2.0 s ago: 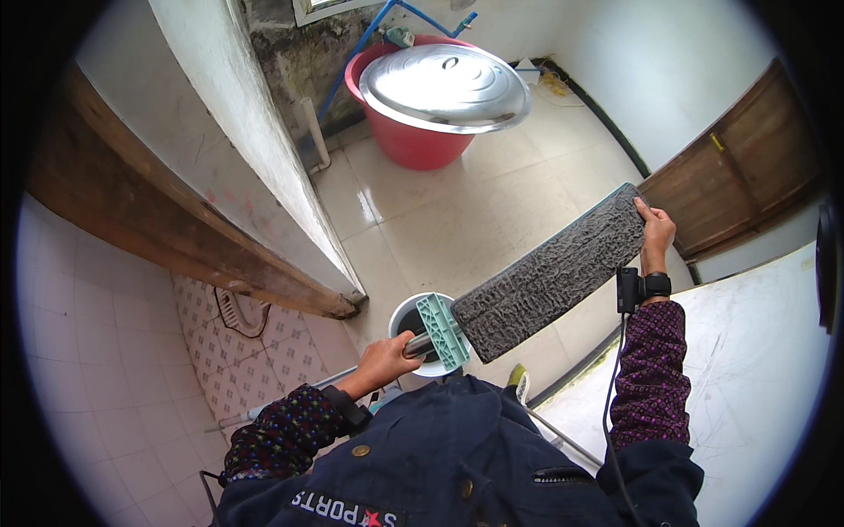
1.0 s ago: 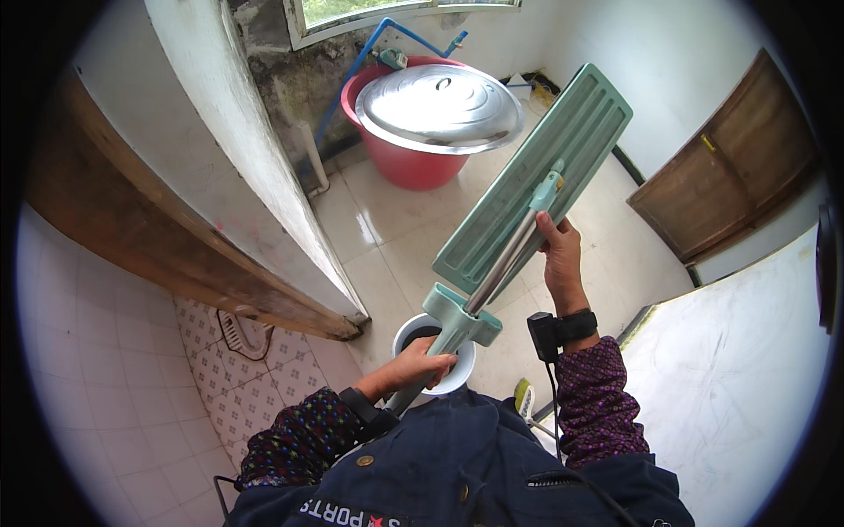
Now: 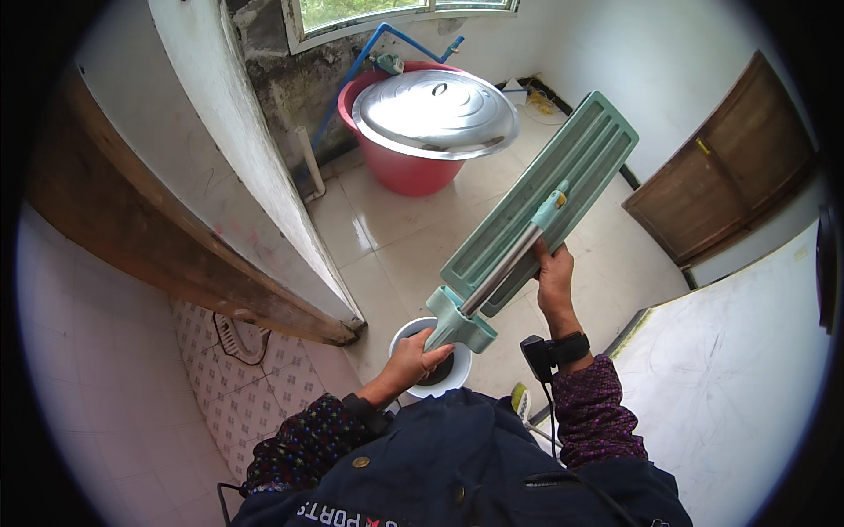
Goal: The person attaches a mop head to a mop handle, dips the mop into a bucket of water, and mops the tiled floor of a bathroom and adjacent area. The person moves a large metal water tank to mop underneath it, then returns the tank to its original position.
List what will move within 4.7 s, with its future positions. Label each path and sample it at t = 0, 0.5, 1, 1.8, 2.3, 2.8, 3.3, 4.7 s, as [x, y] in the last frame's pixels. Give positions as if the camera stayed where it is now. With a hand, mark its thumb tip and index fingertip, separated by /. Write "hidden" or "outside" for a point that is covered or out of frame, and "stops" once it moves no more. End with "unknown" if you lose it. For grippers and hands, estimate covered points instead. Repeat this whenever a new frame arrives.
mint green flat mop: [462, 316] [446, 322] [406, 360] [358, 406] [332, 428] [342, 427] [355, 410] [331, 451]
left hand: [451, 347]/[443, 350] [433, 363]/[423, 342] [355, 400]/[354, 375] [278, 478]/[274, 469] [259, 486]/[253, 472] [295, 462]/[285, 445] [301, 450]/[296, 437] [280, 484]/[269, 472]
right hand: [540, 234]/[533, 233] [472, 301]/[459, 297] [427, 337]/[424, 309] [401, 376]/[391, 367] [449, 370]/[443, 371] [443, 348]/[443, 347] [412, 361]/[405, 365] [435, 353]/[432, 359]

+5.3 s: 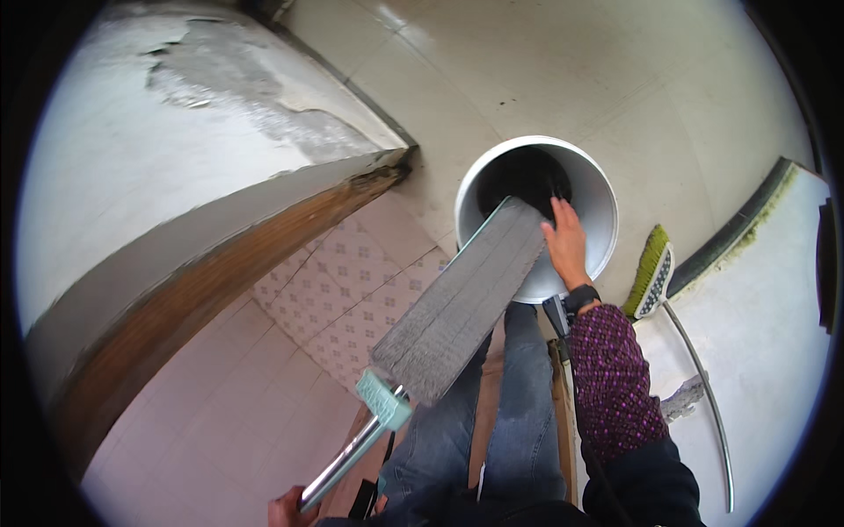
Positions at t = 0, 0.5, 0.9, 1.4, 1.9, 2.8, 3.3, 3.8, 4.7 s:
mint green flat mop: [385, 402] [390, 391] [294, 375] [230, 441] [261, 457] [262, 459] [281, 460] [215, 392] [237, 427]
left hand: [318, 504]/[310, 493] [331, 471]/[327, 457] [259, 398]/[257, 385] [172, 463]/[168, 469] [142, 482]/[140, 479] [166, 504]/[172, 505] [180, 506]/[186, 500] [136, 460]/[146, 466] [142, 450]/[154, 455]
right hand: [547, 230]/[555, 207] [444, 360]/[441, 338] [332, 359]/[327, 350] [275, 396]/[281, 394] [326, 393]/[324, 389] [332, 387]/[331, 380] [352, 392]/[351, 388] [249, 323]/[253, 322] [301, 378]/[300, 374]

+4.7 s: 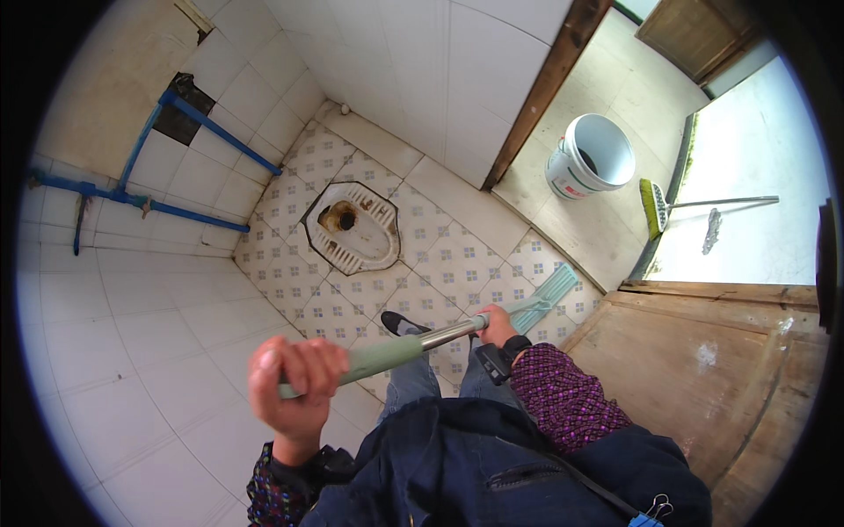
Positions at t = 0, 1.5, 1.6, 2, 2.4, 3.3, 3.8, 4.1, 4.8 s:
mint green flat mop: [472, 324] [247, 114] [246, 110] [261, 146] [250, 224] [236, 246] [228, 316] [205, 312] [266, 341]
left hand: [263, 349]/[293, 385] [114, 126]/[131, 154] [113, 127]/[129, 152] [148, 163]/[164, 177] [129, 290]/[151, 295] [154, 354]/[170, 355] [196, 427]/[213, 426] [184, 414]/[200, 412] [239, 483]/[265, 478]
right hand: [478, 326]/[479, 317] [278, 146]/[281, 151] [278, 142]/[281, 147] [301, 183]/[300, 176] [298, 251]/[300, 247] [276, 245]/[284, 242] [262, 312]/[265, 305] [243, 302]/[241, 299] [306, 337]/[313, 331]

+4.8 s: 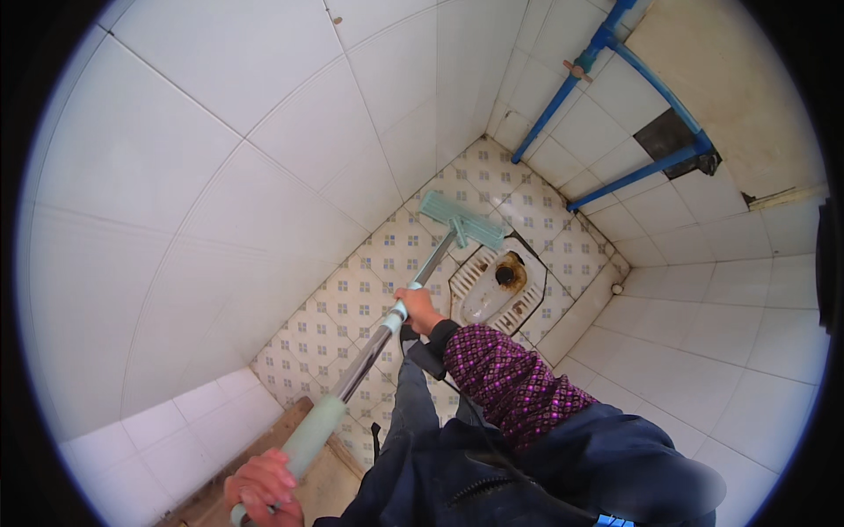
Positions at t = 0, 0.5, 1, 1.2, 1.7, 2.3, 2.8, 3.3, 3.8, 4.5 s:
mint green flat mop: [398, 314] [424, 383] [391, 363] [365, 427] [324, 420] [250, 465] [268, 478] [332, 501] [409, 517] [378, 446]
left hand: [252, 490]/[272, 499] outside outside outside outside outside outside outside outside outside/[524, 522]
right hand: [394, 291]/[400, 297] [409, 335]/[416, 336] [398, 322]/[405, 325] [378, 390]/[385, 390] [366, 367]/[369, 365] [274, 434]/[283, 427] [288, 448]/[293, 447] [352, 460]/[361, 457] [422, 462]/[431, 458] [392, 421]/[392, 413]

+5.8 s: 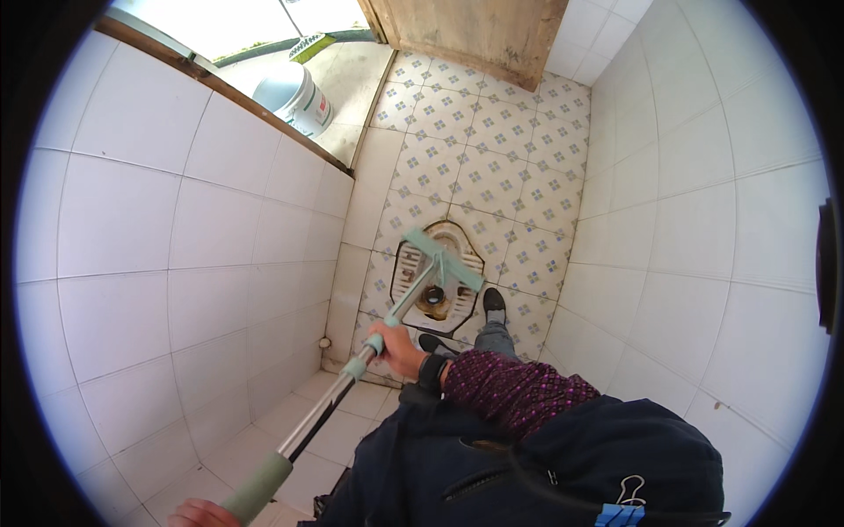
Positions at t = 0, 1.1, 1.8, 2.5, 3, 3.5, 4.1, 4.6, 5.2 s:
mint green flat mop: [369, 349] [318, 371] [406, 77] [356, 76] outside outside outside outside [222, 17]
left hand: outside outside [304, 74]/[306, 111] outside outside outside [253, 88]/[257, 96] [252, 91]/[250, 102] [141, 78]/[128, 83]
right hand: [373, 324]/[375, 330] [348, 331]/[350, 337] [420, 107]/[422, 112] [370, 152]/[373, 157] [312, 18]/[314, 19] [277, 17]/[277, 19] outside outside/[259, 1] [215, 23]/[222, 28]

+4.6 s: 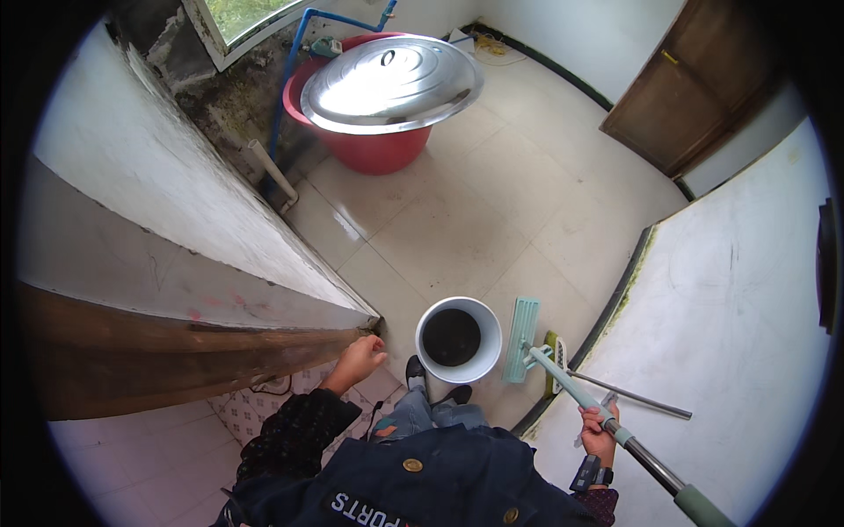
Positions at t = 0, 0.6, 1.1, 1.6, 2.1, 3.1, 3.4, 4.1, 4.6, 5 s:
mint green flat mop: [609, 424] [626, 333] [642, 310] [663, 273] [599, 185] [310, 127] [296, 101] [238, 93] [224, 104] [226, 100]
left hand: [383, 355]/[377, 344] [237, 325]/[231, 297] [223, 322]/[223, 294] [219, 321]/[220, 292] [239, 321]/[235, 295] [314, 43]/[287, 50] [256, 15]/[258, 36] [169, 57]/[175, 65] [144, 80]/[152, 83] [154, 67]/[157, 74]
right hand: [613, 404]/[583, 405] [626, 318]/[606, 325] [642, 296]/[630, 304] [659, 256]/[645, 261] [581, 173]/[574, 185] [321, 171]/[323, 174] [309, 154]/[310, 157] [264, 130]/[264, 134] [245, 144]/[247, 147] [244, 139]/[245, 145]

